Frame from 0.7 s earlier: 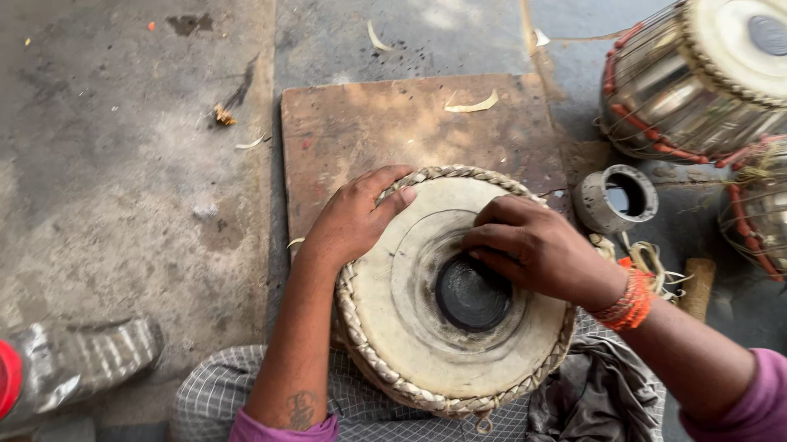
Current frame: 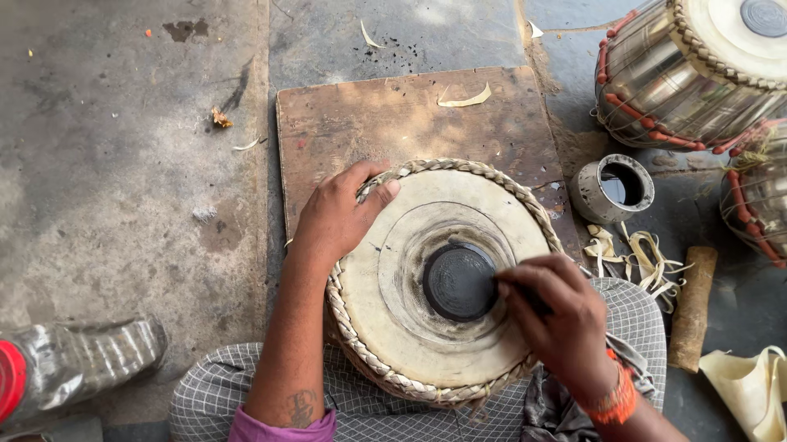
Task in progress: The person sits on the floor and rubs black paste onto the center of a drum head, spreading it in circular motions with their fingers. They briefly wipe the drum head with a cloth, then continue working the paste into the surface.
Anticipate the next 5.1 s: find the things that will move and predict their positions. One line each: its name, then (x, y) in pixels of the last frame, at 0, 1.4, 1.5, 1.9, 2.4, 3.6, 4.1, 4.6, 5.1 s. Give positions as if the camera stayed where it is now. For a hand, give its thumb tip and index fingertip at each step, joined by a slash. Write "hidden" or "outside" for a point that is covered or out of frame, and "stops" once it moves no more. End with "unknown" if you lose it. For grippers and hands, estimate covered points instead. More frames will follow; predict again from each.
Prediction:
small black scraping tool: (526, 295) (527, 297) (536, 260) (512, 222) (525, 255) (509, 252) (528, 240) (473, 216) (509, 273)
left hand: (395, 186)/(375, 172) (390, 184)/(389, 162) (379, 189)/(371, 171) (402, 181)/(404, 159) (400, 183)/(403, 162) (396, 187)/(401, 168) (377, 175)/(359, 175) (400, 182)/(403, 162) (389, 175)/(395, 163)
right hand: (501, 289)/(502, 277) (502, 290)/(501, 276) (510, 255)/(510, 242) (482, 228)/(476, 213) (503, 255)/(497, 237) (487, 250)/(483, 233) (500, 240)/(500, 226) (454, 219)/(446, 205) (486, 273)/(483, 259)

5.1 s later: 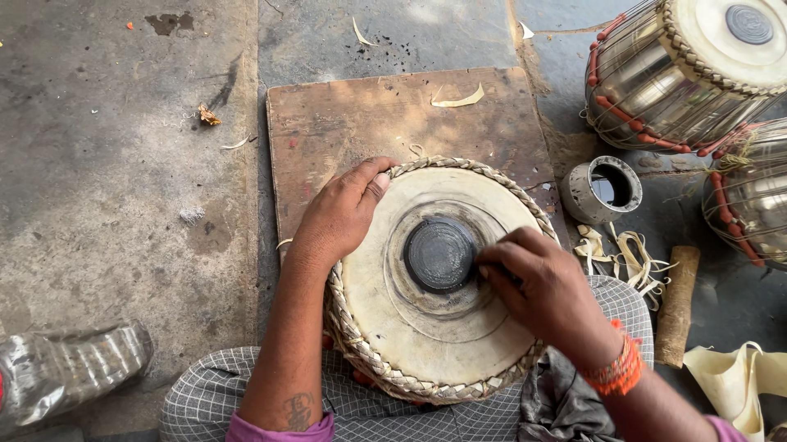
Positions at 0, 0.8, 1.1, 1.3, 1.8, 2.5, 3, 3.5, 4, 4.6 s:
tabla drum with braided rim and black center: (443, 279) (459, 280) (456, 281) (451, 283) (447, 270) (454, 281) (448, 281) (441, 274) (446, 282) (442, 277)
small black scraping tool: (505, 274) (467, 227) (472, 236) (486, 243) (508, 282) (465, 249) (497, 266) (522, 257) (478, 255) (521, 292)
left hand: (385, 175)/(389, 163) (407, 183)/(410, 162) (405, 185)/(409, 162) (403, 187)/(406, 164) (374, 185)/(367, 179) (398, 187)/(398, 168) (395, 188)/(395, 170) (377, 179)/(360, 176) (400, 192)/(401, 162) (383, 184)/(383, 162)
right hand: (483, 274)/(479, 260) (448, 233)/(435, 218) (456, 242)/(440, 225) (469, 249)/(458, 230) (483, 286)/(479, 270) (448, 257)/(431, 240) (476, 270)/(466, 248) (500, 260)/(498, 245) (459, 259)/(446, 241) (496, 292)/(496, 276)

